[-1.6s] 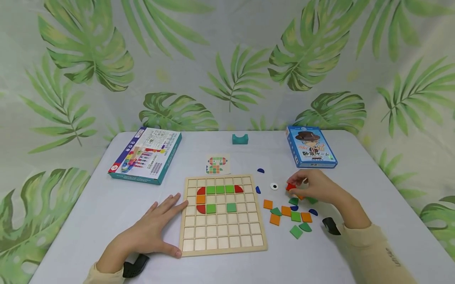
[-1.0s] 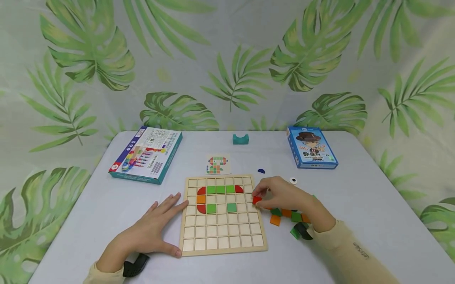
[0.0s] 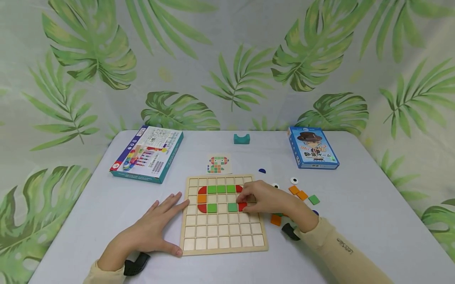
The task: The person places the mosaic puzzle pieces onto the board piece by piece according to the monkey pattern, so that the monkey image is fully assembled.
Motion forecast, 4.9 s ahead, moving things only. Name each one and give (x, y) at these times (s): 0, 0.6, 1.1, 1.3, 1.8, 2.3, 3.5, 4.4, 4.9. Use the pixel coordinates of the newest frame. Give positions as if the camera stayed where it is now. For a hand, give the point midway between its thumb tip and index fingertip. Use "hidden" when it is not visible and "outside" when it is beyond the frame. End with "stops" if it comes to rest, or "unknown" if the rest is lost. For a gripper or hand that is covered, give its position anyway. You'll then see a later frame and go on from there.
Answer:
orange square tile: (276, 220) (276, 220) (276, 220) (276, 220) (275, 221) (276, 224) (243, 197) stops
right hand: (242, 207) (247, 202) (272, 203) (275, 215) (276, 221) (276, 225) (246, 197) stops

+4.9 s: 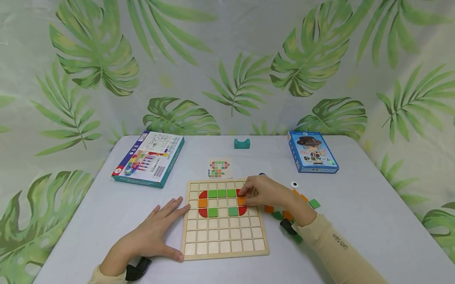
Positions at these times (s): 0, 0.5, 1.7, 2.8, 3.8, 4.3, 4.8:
round white eye tile: (276, 190) (276, 190) (275, 191) (270, 190) (215, 201) stops
right hand: (245, 199) (268, 181) (276, 191) (271, 191) (219, 203) stops

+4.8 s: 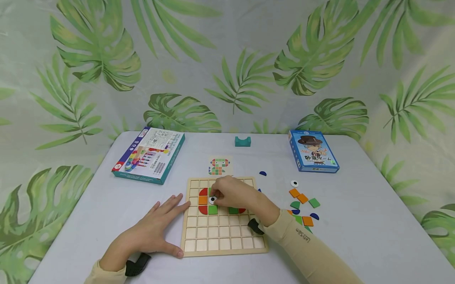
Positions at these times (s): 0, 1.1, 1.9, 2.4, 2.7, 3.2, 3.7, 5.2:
round white eye tile: (294, 184) (294, 184) (294, 183) (293, 182) (292, 179) (293, 179) (271, 182) (232, 199)
right hand: (216, 200) (246, 184) (293, 184) (293, 184) (291, 182) (293, 181) (273, 184) (234, 200)

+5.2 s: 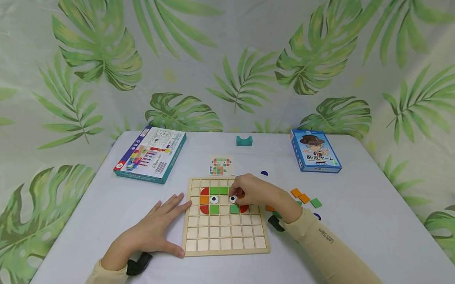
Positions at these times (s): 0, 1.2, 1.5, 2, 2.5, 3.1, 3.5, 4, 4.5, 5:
blue semicircle tile: (261, 192) (261, 192) (261, 192) (261, 192) (261, 192) (233, 185) (205, 196) (196, 199) stops
right hand: (235, 199) (266, 190) (264, 193) (264, 194) (265, 193) (238, 187) (210, 197) (201, 200) stops

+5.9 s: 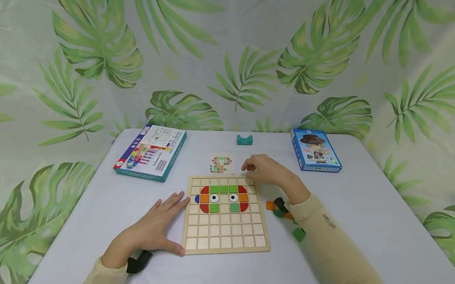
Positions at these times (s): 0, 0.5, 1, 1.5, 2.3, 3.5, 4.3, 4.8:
blue semicircle tile: (265, 172) (265, 172) (264, 174) (265, 174) (259, 184) (252, 198) stops
right hand: (247, 173) (266, 173) (265, 175) (266, 176) (260, 185) (256, 198) (275, 195) (286, 209)

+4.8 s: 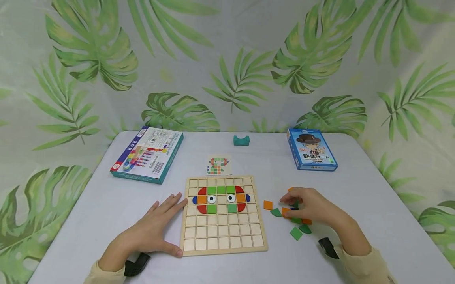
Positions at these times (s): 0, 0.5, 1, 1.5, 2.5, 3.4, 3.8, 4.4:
orange square tile: (286, 211) (286, 212) (283, 207) (245, 216) (224, 218) stops
right hand: (283, 209) (284, 213) (280, 208) (245, 216) (224, 219) (225, 220) (225, 219) (259, 193)

